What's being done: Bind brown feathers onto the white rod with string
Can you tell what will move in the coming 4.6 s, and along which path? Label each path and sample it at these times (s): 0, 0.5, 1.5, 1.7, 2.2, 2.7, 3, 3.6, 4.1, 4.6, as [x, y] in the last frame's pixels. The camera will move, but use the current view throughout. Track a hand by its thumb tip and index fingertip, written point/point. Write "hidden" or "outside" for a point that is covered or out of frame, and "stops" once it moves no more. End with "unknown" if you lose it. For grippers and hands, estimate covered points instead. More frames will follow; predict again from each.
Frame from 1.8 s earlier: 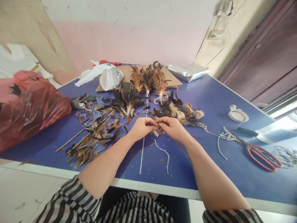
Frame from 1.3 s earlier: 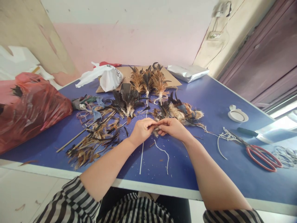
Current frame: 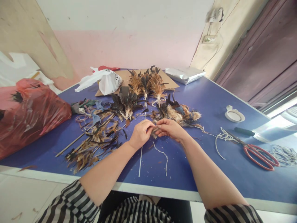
small bunch of brown feathers: [155, 127] [156, 126] [154, 125] [154, 126] [154, 126] [153, 123] [150, 120] [128, 111] [146, 112] [126, 107]
left hand: [152, 127]/[156, 128] [153, 127]/[153, 128] [154, 126]/[152, 127] [155, 127]/[151, 125] [154, 128]/[154, 128] [153, 126]/[153, 125] [150, 122]/[151, 121] [124, 113]/[127, 112] [148, 116]/[149, 116] [132, 112]/[134, 114]
right hand: [157, 127]/[157, 125] [159, 124]/[161, 124] [158, 126]/[158, 129] [157, 128]/[157, 130] [156, 127]/[157, 129] [156, 124]/[157, 126] [153, 123]/[152, 122] [161, 122]/[159, 121] [168, 120]/[166, 121] [151, 113]/[152, 117]

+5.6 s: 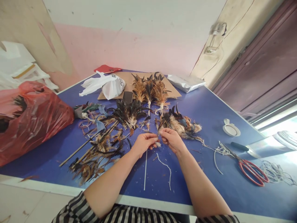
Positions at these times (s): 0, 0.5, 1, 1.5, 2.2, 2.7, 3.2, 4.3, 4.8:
small bunch of brown feathers: [158, 131] [156, 132] [157, 130] [133, 115] [135, 117] [133, 115] [146, 120] [139, 119] [150, 122]
left hand: [159, 139]/[159, 138] [157, 138]/[156, 138] [157, 138]/[156, 140] [138, 122]/[137, 123] [140, 124]/[139, 125] [138, 123]/[138, 124] [149, 130]/[148, 131] [143, 126]/[142, 127] [151, 133]/[151, 132]
right hand: [160, 132]/[161, 134] [158, 137]/[159, 138] [159, 135]/[159, 136] [146, 125]/[143, 123] [168, 127]/[167, 126] [146, 120]/[145, 121] [156, 131]/[156, 131] [152, 137]/[152, 139] [154, 132]/[153, 134]

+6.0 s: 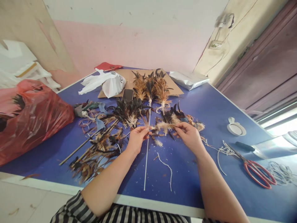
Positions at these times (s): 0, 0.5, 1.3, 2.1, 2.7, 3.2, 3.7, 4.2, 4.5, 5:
small bunch of brown feathers: [147, 122] [155, 128] [158, 127] [159, 127] [141, 114] [146, 118] [151, 122] [154, 123] [154, 123] [143, 118]
left hand: [149, 129]/[148, 129] [157, 135]/[155, 136] [157, 135]/[153, 134] [158, 139]/[158, 139] [146, 127]/[146, 126] [149, 129]/[148, 129] [154, 133]/[153, 133] [156, 135]/[157, 134] [157, 135]/[157, 136] [149, 128]/[149, 129]
right hand: [176, 129]/[175, 128] [175, 130]/[171, 129] [164, 133]/[164, 136] [160, 135]/[161, 137] [171, 130]/[169, 130] [168, 130]/[170, 134] [172, 126]/[173, 128] [157, 130]/[158, 132] [156, 131]/[156, 132] [165, 127]/[165, 128]

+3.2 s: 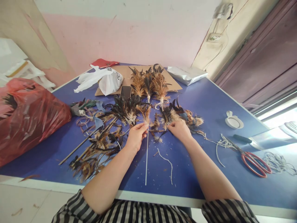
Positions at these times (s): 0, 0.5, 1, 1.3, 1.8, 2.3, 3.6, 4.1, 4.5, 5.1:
small bunch of brown feathers: [145, 114] [150, 119] [153, 119] [153, 119] [142, 114] [141, 113] [153, 119] [154, 118] [154, 119] [143, 114]
left hand: [149, 125]/[147, 125] [154, 129]/[152, 129] [155, 131]/[156, 130] [157, 131]/[157, 132] [148, 124]/[149, 125] [147, 124]/[148, 124] [156, 131]/[156, 130] [156, 130]/[156, 130] [157, 131]/[157, 131] [149, 126]/[149, 127]
right hand: [168, 126]/[170, 129] [172, 121]/[173, 124] [157, 126]/[158, 128] [156, 127]/[156, 128] [165, 123]/[164, 124] [160, 120]/[160, 122] [158, 125]/[157, 126] [157, 128]/[157, 129] [156, 129]/[156, 129] [171, 126]/[171, 128]

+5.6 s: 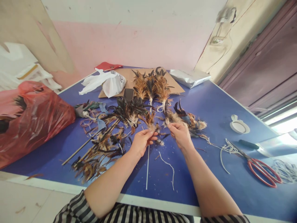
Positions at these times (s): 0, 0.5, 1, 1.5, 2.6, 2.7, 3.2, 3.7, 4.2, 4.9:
small bunch of brown feathers: [150, 120] [150, 120] [159, 119] [160, 120] [149, 119] [149, 119] [149, 120] [154, 122] stops
right hand: [168, 126]/[167, 127] [157, 133]/[155, 133] [159, 134]/[161, 134] [161, 131]/[162, 133] [162, 136]/[157, 127] [160, 136]/[156, 131] [166, 130]/[162, 128] [164, 132]/[159, 131] [168, 129]/[167, 122] [160, 133]/[159, 135]

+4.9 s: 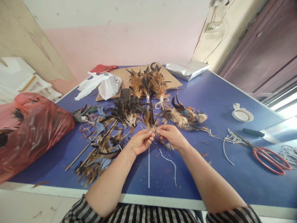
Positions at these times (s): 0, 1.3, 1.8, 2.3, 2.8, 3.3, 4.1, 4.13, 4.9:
small bunch of brown feathers: [150, 119] [154, 120] [148, 121] [149, 120] [157, 121] [160, 120] [154, 119] [154, 119] [151, 119]
short white string: [172, 162] [172, 162] [172, 162] [172, 162] [172, 162] [172, 162] [172, 164] [172, 163] [160, 140]
left hand: [153, 133]/[154, 131] [158, 135]/[158, 136] [153, 132]/[155, 131] [154, 132]/[157, 132] [159, 136]/[161, 139] [159, 135]/[160, 140] [158, 133]/[159, 135] stops
right hand: [157, 130]/[158, 132] [157, 129]/[156, 130] [154, 135]/[154, 121] [156, 134]/[156, 125] [157, 133]/[157, 135] [157, 132]/[159, 136] [175, 161]/[173, 164] [175, 162]/[173, 164] [162, 139]/[163, 140]

